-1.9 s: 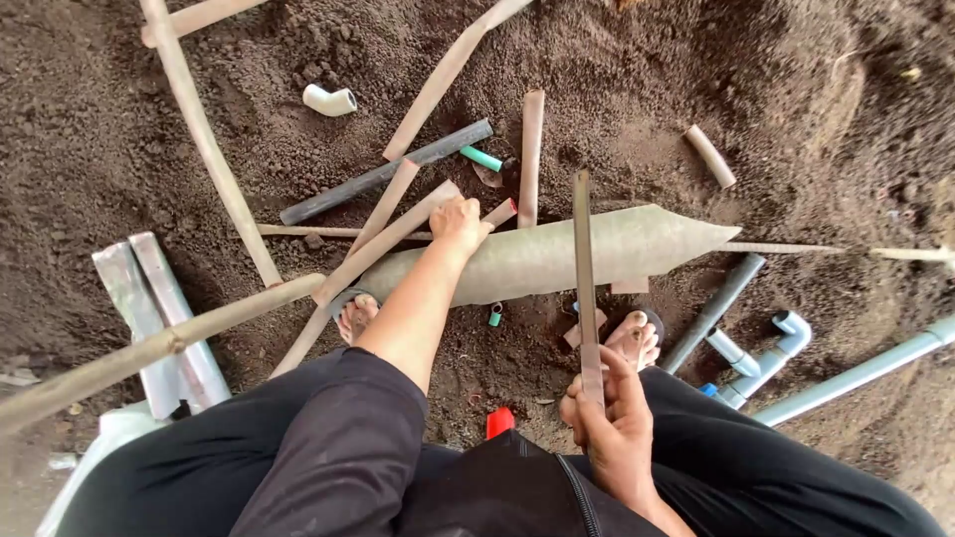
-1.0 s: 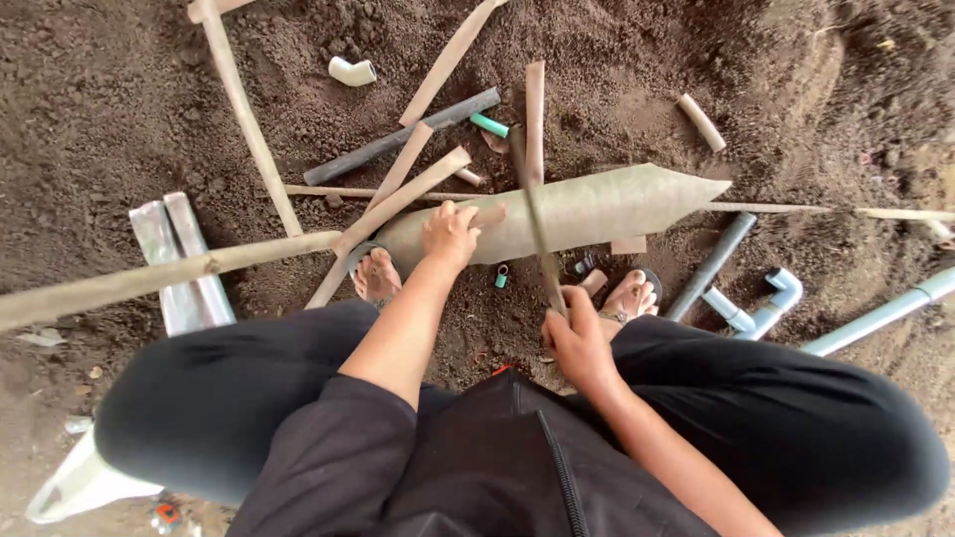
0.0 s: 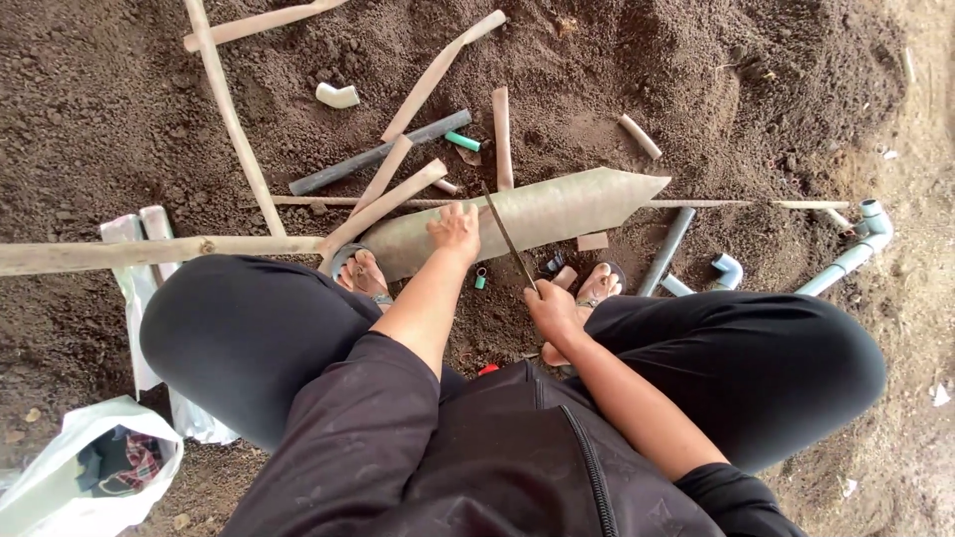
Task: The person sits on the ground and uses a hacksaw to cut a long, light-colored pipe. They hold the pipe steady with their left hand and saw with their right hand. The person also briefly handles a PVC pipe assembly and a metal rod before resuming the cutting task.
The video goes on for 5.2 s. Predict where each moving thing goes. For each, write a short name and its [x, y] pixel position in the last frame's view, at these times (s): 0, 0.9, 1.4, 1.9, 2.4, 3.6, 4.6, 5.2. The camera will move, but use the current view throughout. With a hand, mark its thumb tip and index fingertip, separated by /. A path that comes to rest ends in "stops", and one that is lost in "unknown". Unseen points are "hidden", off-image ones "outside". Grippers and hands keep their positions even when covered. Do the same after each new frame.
hacksaw blade: [509, 240] [484, 256] [470, 267] [480, 258] [482, 239] hidden [725, 308] [705, 275]
short tan hose piece with red lining: [466, 219] hidden hidden [444, 230] [443, 219] [418, 199] hidden hidden
long light-blue PVC pipe with elbow: [840, 268] [840, 268] [840, 268] [840, 268] [840, 268] [709, 294] [715, 285] [721, 271]
left hand: [468, 228]/[472, 212] [444, 262]/[447, 242] [435, 247]/[439, 241] [432, 232]/[433, 226] [437, 231]/[426, 226] [421, 221]/[400, 213] [414, 225]/[396, 225] [406, 226]/[392, 222]
right hand: [529, 288]/[528, 289] [500, 313]/[509, 317] [489, 325]/[492, 304] [495, 307]/[502, 299] [483, 289]/[485, 298] [615, 368]/[624, 367] [649, 343]/[666, 342] [644, 315]/[658, 321]

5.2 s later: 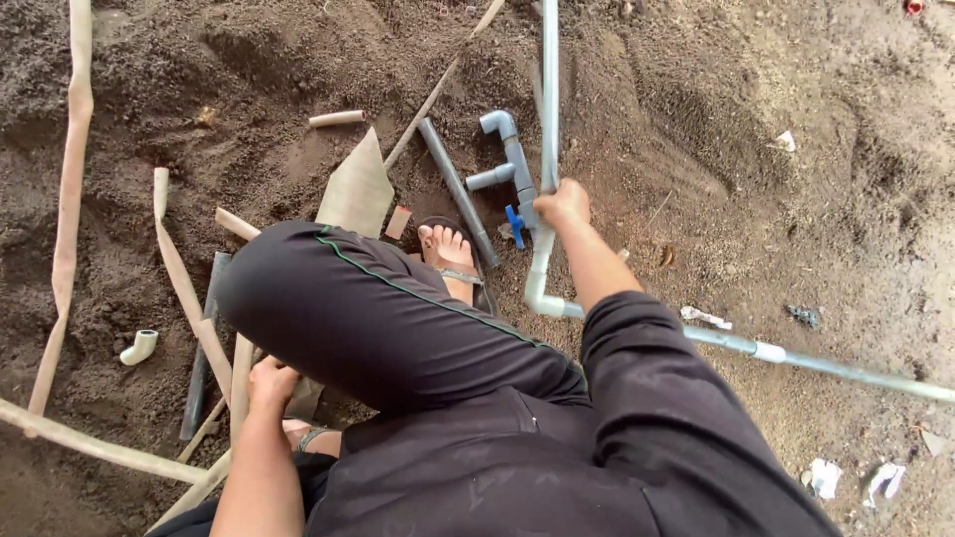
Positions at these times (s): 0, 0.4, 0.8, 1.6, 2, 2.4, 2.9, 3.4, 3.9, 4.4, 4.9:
hacksaw blade: [539, 127] [556, 229] [592, 183] [572, 194] [544, 257] [551, 230] [531, 235] [563, 254] [568, 185] [597, 159] [513, 169]
short tan hose piece with red lining: hidden hidden hidden hidden hidden [284, 347] [280, 353] [277, 359] [294, 356] [296, 361] [276, 314]
long light-blue PVC pipe with elbow: [551, 104] [552, 144] [554, 150] [559, 161] [509, 178] [497, 175] [483, 170] [427, 175] stops
PVC pipe assembly with blue valve: [516, 172] [516, 172] [516, 172] [516, 172] [516, 172] [516, 172] [516, 172] [516, 172] [530, 193] [526, 169] [386, 175]
left hand: [299, 360]/[294, 363] [294, 357]/[294, 354] [307, 358]/[301, 357] [310, 360]/[305, 358] [313, 355]/[311, 361] [325, 363]/[312, 376] [329, 363]/[314, 371] [291, 357]/[286, 358] [309, 371]/[289, 368] [315, 377]/[292, 375] [318, 286]/[317, 284]
right hand: [532, 210]/[551, 198] [558, 245]/[569, 240] [573, 229]/[573, 231] [574, 230]/[559, 249] [535, 322]/[547, 320] [556, 277]/[551, 290] [528, 293]/[542, 294] [560, 299]/[567, 311] [555, 247]/[563, 239] [577, 215]/[588, 203] [461, 233]/[468, 224]

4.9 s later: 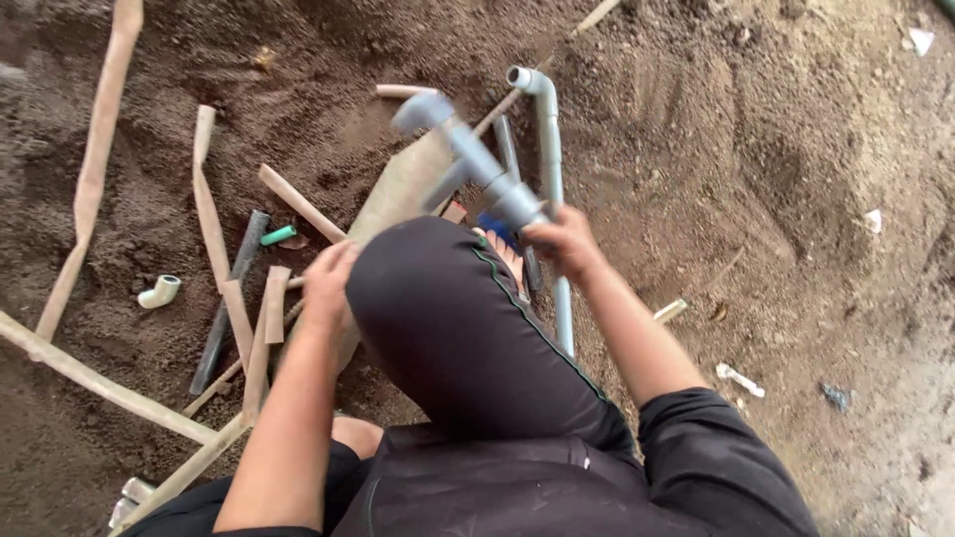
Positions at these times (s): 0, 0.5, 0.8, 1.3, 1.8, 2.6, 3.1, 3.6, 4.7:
hacksaw blade: [587, 166] [503, 155] [504, 187] [507, 119] [515, 87] [525, 44] [500, 62] [503, 67] [550, 67]
short tan hose piece with red lining: [309, 262] [300, 189] stops
long light-blue PVC pipe with elbow: [555, 201] [555, 201] [555, 201] [555, 201] [555, 201] [483, 94] [488, 83] [510, 96] [527, 101]
PVC pipe assembly with blue valve: [475, 161] [346, 257] [300, 271] [285, 217] stops
straight grey pipe: [510, 167] [510, 167] [510, 167] [530, 152] [426, 117] [412, 90] [407, 46] [423, 72] [363, 195]
left hand: [358, 247]/[355, 242] [341, 271]/[335, 282] [286, 299]/[301, 309] [295, 240]/[256, 231] [440, 104]/[429, 104] [395, 89]/[389, 90] [422, 51]/[410, 40] [440, 78]/[421, 67] [404, 188]/[408, 174]
right hand: [525, 231]/[532, 221] [513, 229]/[529, 215] [538, 236]/[556, 209] [533, 199]/[541, 165] [498, 131]/[489, 112] [523, 99]/[511, 73] [504, 102]/[501, 86] [509, 108]/[506, 91] [566, 131]/[559, 116]

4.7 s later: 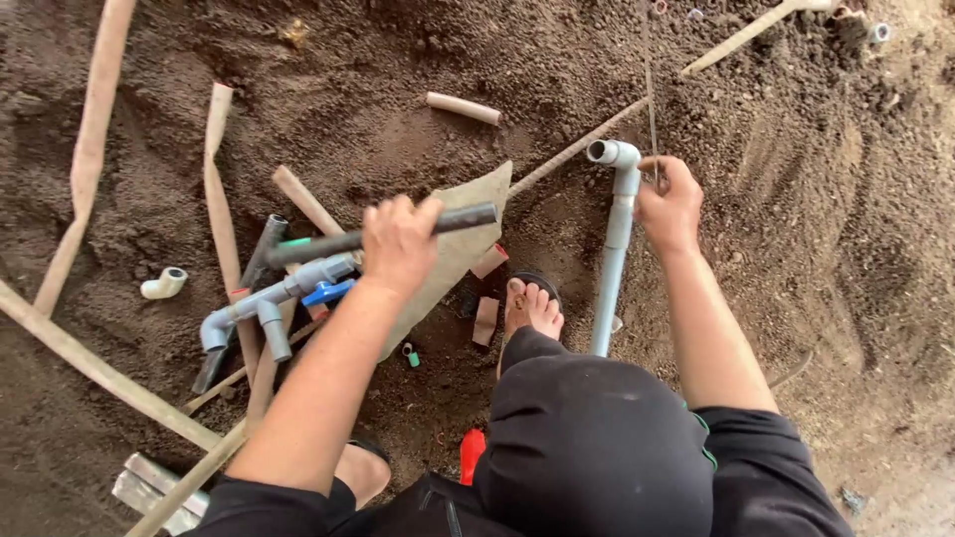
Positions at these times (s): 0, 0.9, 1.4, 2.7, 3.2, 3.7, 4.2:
hacksaw blade: [651, 97] [580, 161] [644, 191] [729, 229] [778, 238] [769, 234] [786, 255]
PVC pipe assembly with blue valve: [276, 295] [276, 295] [295, 260] [723, 161] [754, 206] [729, 184] [729, 184]
straight grey pipe: [382, 236] [515, 173] [600, 180] [766, 189] [785, 208] [773, 207] [769, 185]
medium flat tan hose piece: [266, 373] [266, 373] [266, 373] [266, 373] [300, 316] [273, 265] [286, 221]
long flat tan hose piece: [251, 351] [251, 351] [251, 351] [251, 351] [251, 351] [255, 357] [242, 294]
left hand: [433, 224]/[441, 210] [462, 241]/[472, 220] [317, 284]/[319, 294] [330, 288]/[311, 267] [313, 347]/[286, 342] [303, 320]/[270, 305] [270, 295]/[261, 291]
right hand: [648, 185]/[644, 164] [557, 262]/[572, 228] [604, 261]/[625, 243] [745, 209]/[732, 203] [767, 227]/[765, 233] [791, 218]/[762, 209] [833, 234]/[802, 223]

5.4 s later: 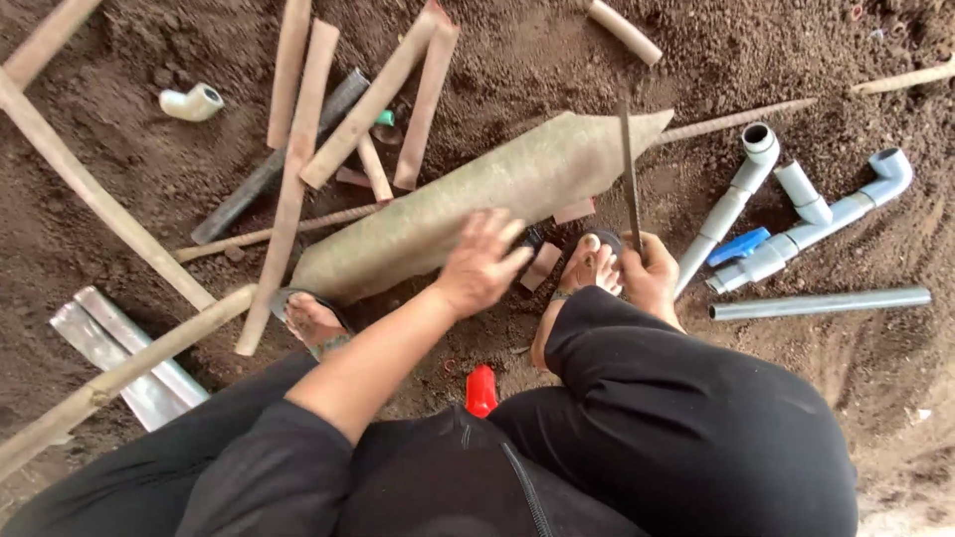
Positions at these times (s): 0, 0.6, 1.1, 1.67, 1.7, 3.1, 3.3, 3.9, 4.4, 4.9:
hacksaw blade: [630, 179] [634, 192] [625, 198] [634, 202] [635, 203] [765, 142] outside [323, 368] [303, 363] [338, 398]
stubby hose offcut with red lining: [573, 210] hidden hidden hidden hidden [658, 221] [812, 256] [473, 384] [238, 474] [249, 398]
left hand: [514, 263]/[531, 248] [578, 258]/[578, 217] [530, 269]/[549, 254] [563, 263]/[569, 217] [559, 266]/[567, 222] [454, 205]/[486, 207] [436, 292]/[421, 238] [404, 465]/[398, 415] [241, 392]/[272, 390] [257, 330]/[246, 307]
right hand: [627, 251]/[624, 238] [621, 271]/[620, 259] [617, 270]/[612, 260] [628, 277]/[616, 273] [632, 278]/[617, 276] [666, 228]/[676, 218] [844, 261]/[869, 265] [396, 449]/[406, 457] [359, 445]/[398, 379] [284, 357]/[256, 337]

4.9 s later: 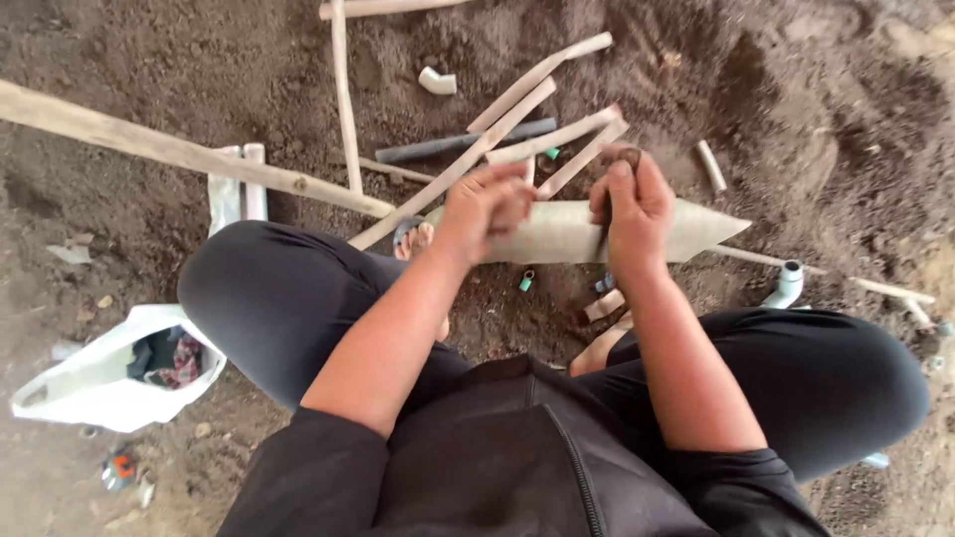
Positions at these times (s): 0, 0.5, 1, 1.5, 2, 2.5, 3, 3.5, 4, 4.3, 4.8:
hacksaw blade: [609, 216] [529, 189] [531, 182] [541, 183] [534, 199] [615, 273] [525, 204] [553, 156] [595, 168] [594, 186] [550, 231]
stubby hose offcut with red lining: [504, 213] [500, 219] [507, 221] [510, 220] [500, 226] [486, 242] [418, 208] [503, 199] [557, 173] [535, 199] [520, 218]
left hand: [514, 184]/[523, 166] [511, 189]/[503, 139] [522, 186]/[504, 135] [526, 185]/[506, 137] [516, 186]/[508, 145] [493, 200]/[499, 212] [417, 143]/[422, 155] [502, 160]/[508, 164] [566, 188]/[566, 168] [543, 215]/[536, 199] [521, 232]/[517, 212]
right hand: [622, 164]/[603, 152] [540, 206]/[536, 175] [541, 197]/[540, 175] [536, 190]/[549, 167] [532, 211]/[533, 183] [516, 225]/[531, 189] [554, 246]/[571, 190] [568, 229]/[574, 207] [605, 250]/[608, 236] [594, 252]/[599, 241] [563, 271]/[564, 261]

